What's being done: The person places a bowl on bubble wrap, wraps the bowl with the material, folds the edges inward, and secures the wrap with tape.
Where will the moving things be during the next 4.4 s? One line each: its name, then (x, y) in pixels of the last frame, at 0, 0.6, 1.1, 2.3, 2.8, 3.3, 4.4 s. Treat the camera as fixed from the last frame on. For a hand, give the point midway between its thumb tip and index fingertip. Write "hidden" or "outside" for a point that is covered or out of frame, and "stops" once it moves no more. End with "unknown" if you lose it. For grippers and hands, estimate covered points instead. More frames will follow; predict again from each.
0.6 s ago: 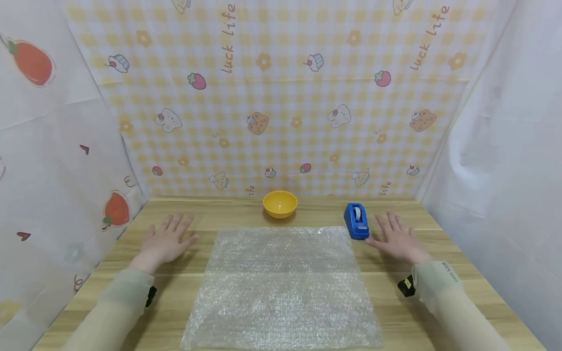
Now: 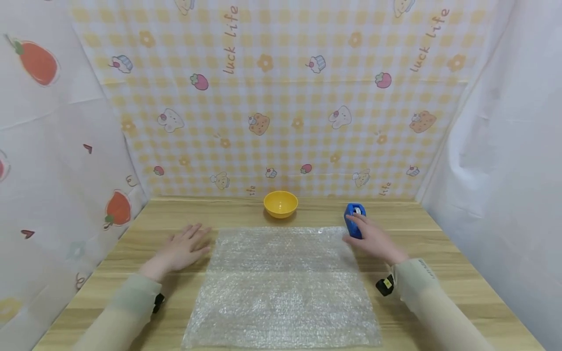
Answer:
left hand: (205, 239) (236, 271) (239, 281) stops
right hand: (343, 227) (328, 230) (321, 224) (305, 209) (302, 207) (299, 203) (290, 207)

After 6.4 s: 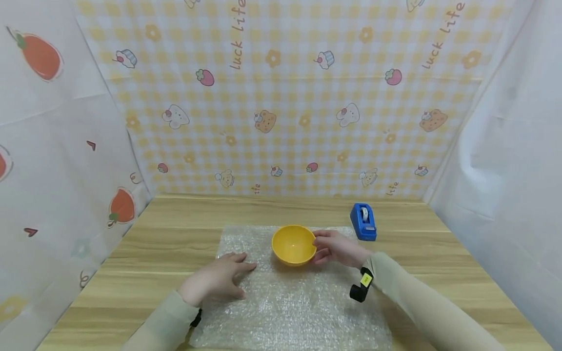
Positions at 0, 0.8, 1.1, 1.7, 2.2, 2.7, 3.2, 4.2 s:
yellow bowl: (294, 245) (297, 260) stops
right hand: (308, 242) (311, 257) (314, 249) (324, 233) (329, 230) (332, 230) (337, 228) (346, 234)

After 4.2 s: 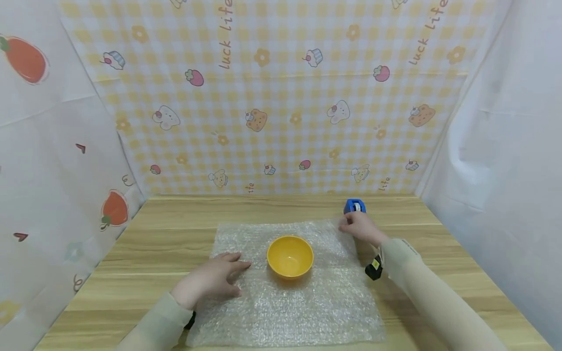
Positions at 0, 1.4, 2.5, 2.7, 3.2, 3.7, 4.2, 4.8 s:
left hand: (242, 280) (247, 297) (248, 289) (254, 264) (270, 249) (274, 248) (288, 274) (294, 270)
right hand: (339, 230) (302, 233) (285, 264) (285, 266) (283, 269) (285, 272) (287, 272) (288, 268)

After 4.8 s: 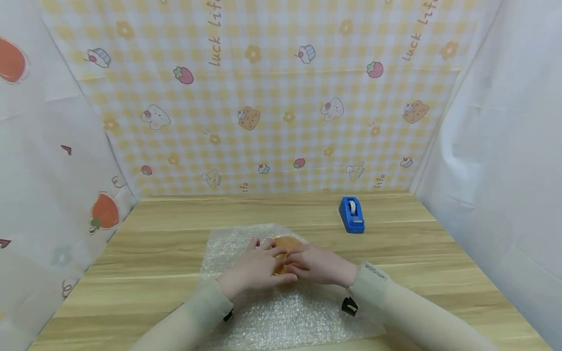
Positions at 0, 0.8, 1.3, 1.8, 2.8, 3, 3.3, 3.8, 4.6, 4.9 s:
clear bubble wrap sheet: (278, 285) (281, 285) (281, 286) (275, 285) (270, 284) (270, 284) (271, 285) (271, 284) (267, 279) (267, 281)
left hand: (290, 271) (292, 276) (293, 278) (287, 284) (292, 276) (292, 276) (289, 278) (286, 278) (269, 272) (275, 275)
right hand: (284, 269) (338, 269) (333, 284) (331, 278) (298, 254) (295, 250) (289, 260) (292, 268) (283, 268) (281, 269)

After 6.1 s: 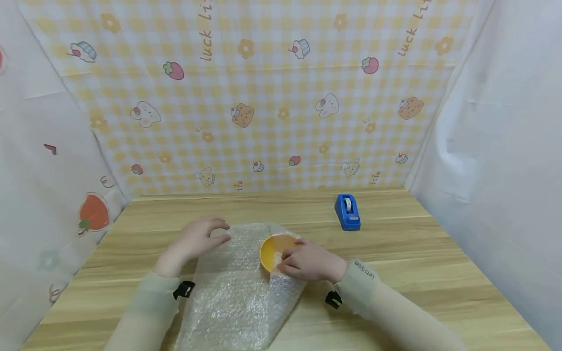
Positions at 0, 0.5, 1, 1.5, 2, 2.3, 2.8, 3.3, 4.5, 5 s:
clear bubble wrap sheet: (255, 283) (253, 282) (253, 281) (253, 280) (253, 278) (254, 278) (263, 282) (265, 283) (270, 286) (270, 286)
left hand: (226, 234) (215, 229) (210, 231) (213, 225) (224, 231) (239, 235) (268, 244) (268, 258) (282, 260) (282, 264)

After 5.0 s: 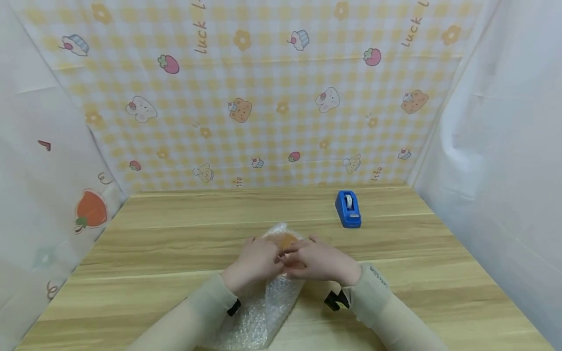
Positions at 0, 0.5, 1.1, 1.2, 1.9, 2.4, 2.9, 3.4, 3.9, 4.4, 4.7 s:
clear bubble wrap sheet: (268, 286) (268, 286) (265, 290) (265, 290) (262, 287) (259, 287) (262, 285) (267, 280) (273, 264) (279, 261) (281, 260)
left hand: (280, 264) (275, 268) (285, 276) (286, 276) (271, 266) (223, 261) (232, 284) (247, 291) (253, 261) (267, 248) (272, 245)
right hand: (280, 271) (283, 273) (282, 272) (280, 269) (277, 269) (278, 271) (280, 283) (280, 286) (285, 282) (274, 275) (274, 272)

